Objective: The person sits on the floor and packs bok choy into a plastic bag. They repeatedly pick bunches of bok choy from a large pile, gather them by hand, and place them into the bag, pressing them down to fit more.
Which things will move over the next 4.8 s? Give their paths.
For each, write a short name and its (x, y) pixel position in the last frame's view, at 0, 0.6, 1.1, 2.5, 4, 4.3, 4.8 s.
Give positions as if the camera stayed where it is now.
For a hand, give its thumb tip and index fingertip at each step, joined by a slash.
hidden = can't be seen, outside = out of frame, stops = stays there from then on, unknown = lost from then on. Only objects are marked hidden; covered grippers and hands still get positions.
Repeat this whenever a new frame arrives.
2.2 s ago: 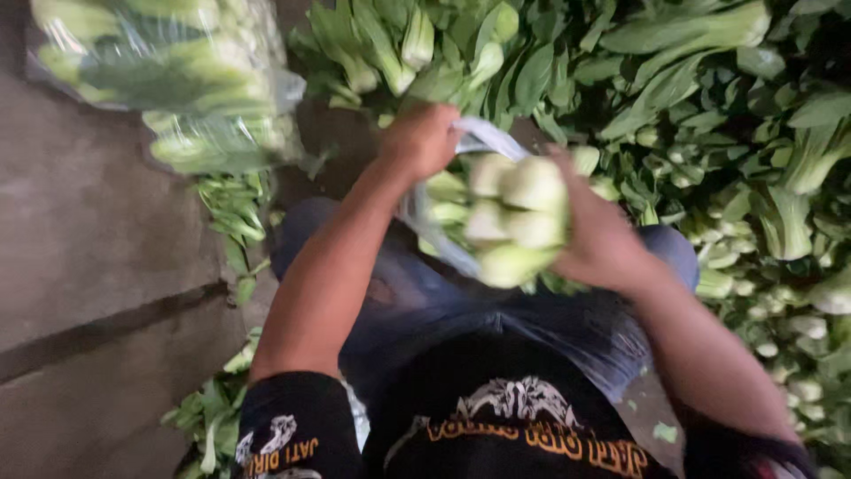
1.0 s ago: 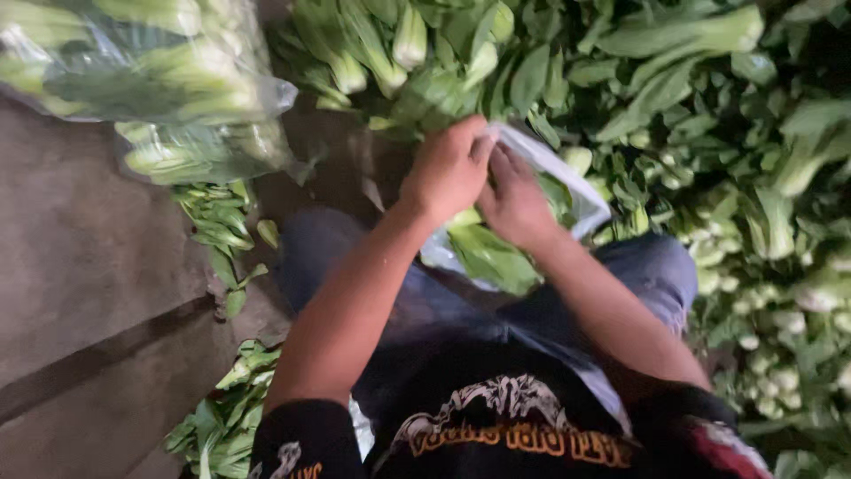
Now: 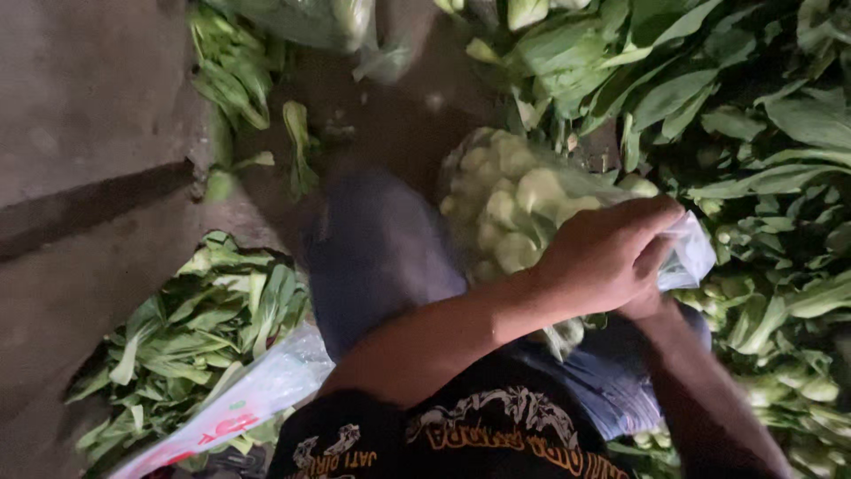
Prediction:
clear plastic bag of bok choy: (558, 233) (577, 237) (571, 220) (599, 242) (580, 247) (589, 253) (588, 255)
bunch of bok choy: (565, 299) (562, 293) (570, 272) (520, 238) (525, 248) (533, 223) (512, 215)
left hand: (670, 241)/(673, 221) (511, 102)/(515, 99) (541, 121)/(529, 134) (566, 150)/(557, 141) (497, 240)/(501, 226) (513, 254)/(518, 231) (515, 248)/(521, 220)
right hand: (628, 212)/(656, 202) (552, 268)/(563, 212) (547, 224)/(544, 181) (505, 180)/(558, 128) (498, 283)/(518, 219) (475, 268)/(484, 220) (458, 263)/(463, 211)

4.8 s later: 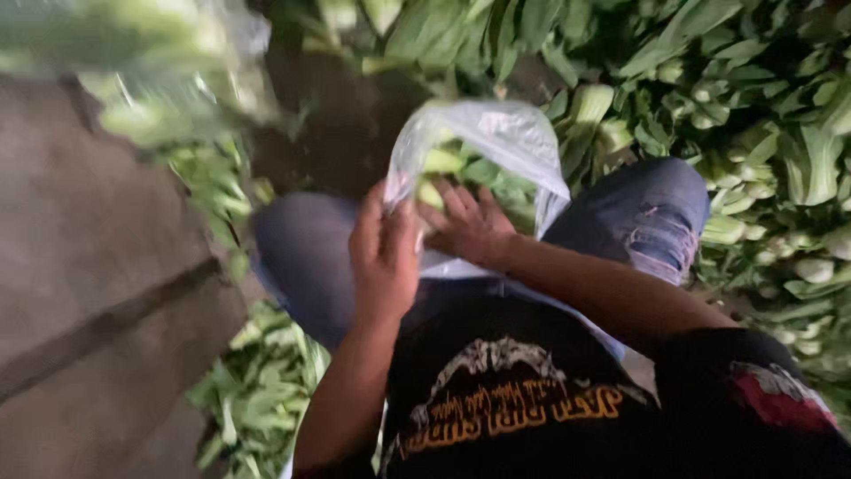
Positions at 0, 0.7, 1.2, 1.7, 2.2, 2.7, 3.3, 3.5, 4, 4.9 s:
clear plastic bag of bok choy: (479, 180) (618, 185) (473, 194) (416, 189) (427, 186) (516, 158) (489, 167) (486, 167) (485, 164) (502, 167)
bunch of bok choy: (459, 180) (459, 187) (424, 217) (369, 240) (355, 257) (462, 226) hidden hidden hidden hidden
small bunch of bok choy: hidden hidden hidden (632, 169) (631, 172) (659, 187) (440, 178) (444, 185) (457, 196) (437, 182)
left hand: (404, 203)/(406, 179) (423, 192)/(425, 166) (325, 191)/(312, 167) (361, 258)/(344, 241) (366, 235)/(346, 217) (371, 212)/(323, 168) (408, 181)/(394, 180) (411, 189)/(405, 184) (411, 187)/(408, 179) (395, 189)/(386, 188)
right hand: (434, 243)/(414, 197) (437, 231)/(414, 205) (709, 162)/(717, 141) (575, 168)/(594, 151) (647, 182)/(630, 176) (671, 170)/(673, 172) (436, 194)/(429, 151) (451, 184)/(426, 148) (443, 192)/(430, 140) (424, 195)/(418, 149)

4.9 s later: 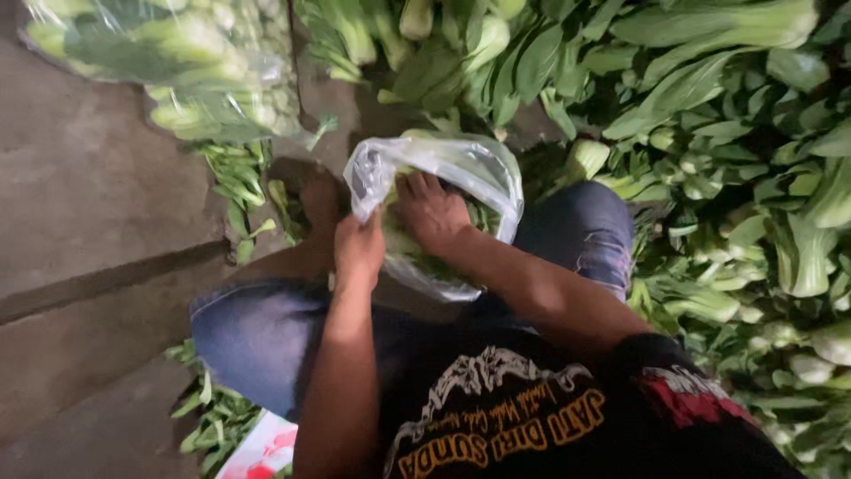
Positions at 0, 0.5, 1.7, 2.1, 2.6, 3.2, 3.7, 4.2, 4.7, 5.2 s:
clear plastic bag of bok choy: (436, 213) (446, 214) (566, 260) stops
leafy bok choy head: hidden hidden (683, 316) (686, 311) outside hidden hidden hidden hidden hidden
long pale bok choy head: (813, 272) (813, 272) (813, 272) (813, 272) (813, 272) (787, 266) outside hidden hidden hidden
dark-leaved bok choy head: hidden hidden (720, 452) (720, 452) (720, 452) (720, 452) (720, 452) (720, 452) (720, 452) outside
left hand: (377, 213)/(373, 211) (381, 293)/(377, 280) (447, 128)/(470, 100) (530, 184)/(554, 155) (533, 188)/(554, 166) (563, 231)/(585, 210) (565, 231)/(590, 212) (548, 242)/(571, 222) (575, 254)/(602, 237) (568, 246)/(590, 228)
right hand: (401, 223)/(403, 181) (514, 142)/(507, 132) (729, 298)/(743, 323) (727, 296)/(767, 318) outside (713, 297)/(774, 283) outside (753, 387)/(793, 404) (645, 439)/(647, 446) (665, 471)/outside

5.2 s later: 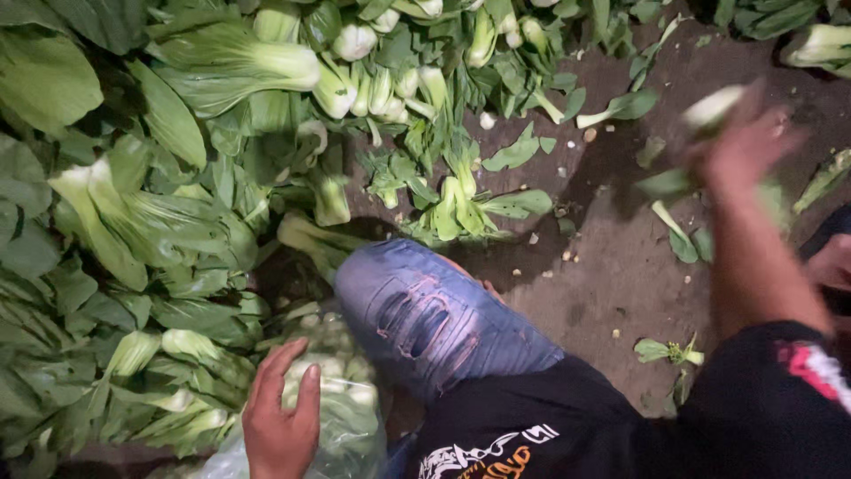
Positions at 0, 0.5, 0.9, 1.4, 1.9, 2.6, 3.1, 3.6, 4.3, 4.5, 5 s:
large bunch of white-stemmed bok choy: (452, 213) (437, 223) (406, 256) (315, 287) (323, 277) (294, 289) (290, 354) (168, 462) (243, 354) (252, 348) (355, 343)
left hand: (315, 369)/(299, 341) (340, 345)/(329, 315) (414, 268)/(377, 212) (321, 285)/(305, 259) (339, 264)/(316, 213) (378, 283)/(291, 201) (329, 339)/(258, 235) (348, 333)/(253, 227) (332, 363)/(216, 256) (325, 371)/(225, 243) (298, 360)/(287, 253)
right hand: (671, 135)/(767, 89) (443, 201)/(449, 178) (429, 252)/(415, 218) (437, 107)/(452, 85) (365, 269)/(347, 225) (385, 274)/(340, 222) outside (352, 267)/(303, 212) (356, 332)/(323, 219) (353, 337)/(336, 219) (364, 286)/(347, 235)

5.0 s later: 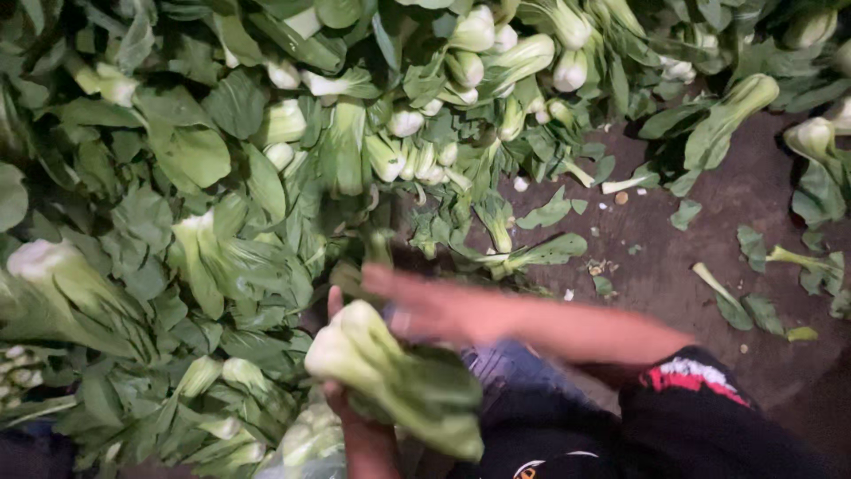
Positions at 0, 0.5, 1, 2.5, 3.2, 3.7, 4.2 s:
large bunch of white-stemmed bok choy: (388, 373) (390, 400) (389, 394) (397, 402) (413, 433) (417, 427) (410, 426)
plump bok choy head: (519, 60) (538, 75) (550, 30) hidden hidden hidden hidden
left hand: (339, 389)/(338, 296) (330, 406)/(364, 315) (355, 372)/(369, 309) (344, 427)/(357, 326) (383, 421)/(382, 345) (392, 413)/(389, 345) (383, 424)/(372, 350)
right hand: (401, 328)/(389, 282) (560, 60)/(565, 66) outside/(590, 27) (391, 366)/(379, 293) (484, 262)/(467, 227) (575, 104)/(577, 67) (584, 237)/(564, 195)

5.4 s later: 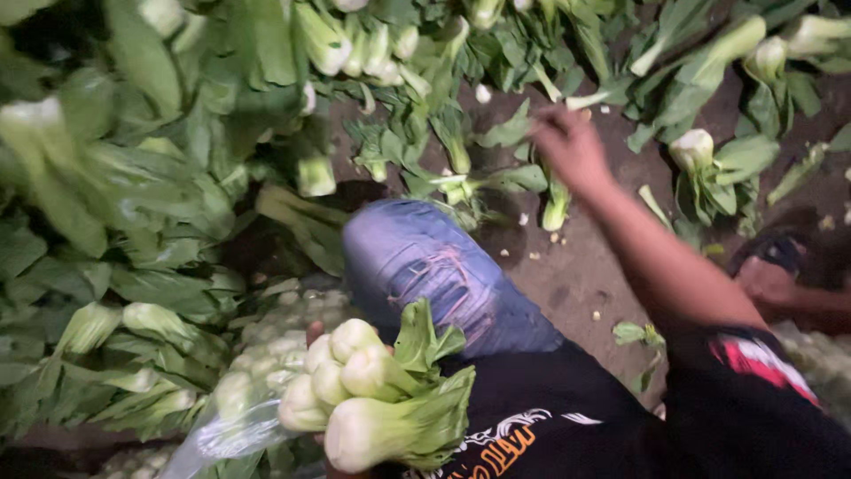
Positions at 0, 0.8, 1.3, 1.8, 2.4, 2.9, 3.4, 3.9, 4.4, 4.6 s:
large bunch of white-stemmed bok choy: (372, 392) (373, 370) (387, 395) (360, 447) outside outside outside outside outside outside
handful of bok choy heads: hidden outside (582, 35) (417, 373) outside outside outside outside outside outside
left hand: (337, 403)/(324, 327) (345, 367)/(332, 312) (354, 403)/(341, 337) (331, 478)/(298, 392) outside/(283, 448) outside/(298, 461) outside/(312, 464) outside/(318, 462) outside/(320, 460) outside/(327, 464)
right hand: (534, 160)/(530, 139) (562, 14)/outside (569, 59)/(600, 7) (432, 412)/(408, 315) outside/(315, 430) outside/(289, 459) outside outside outside/(342, 478) outside

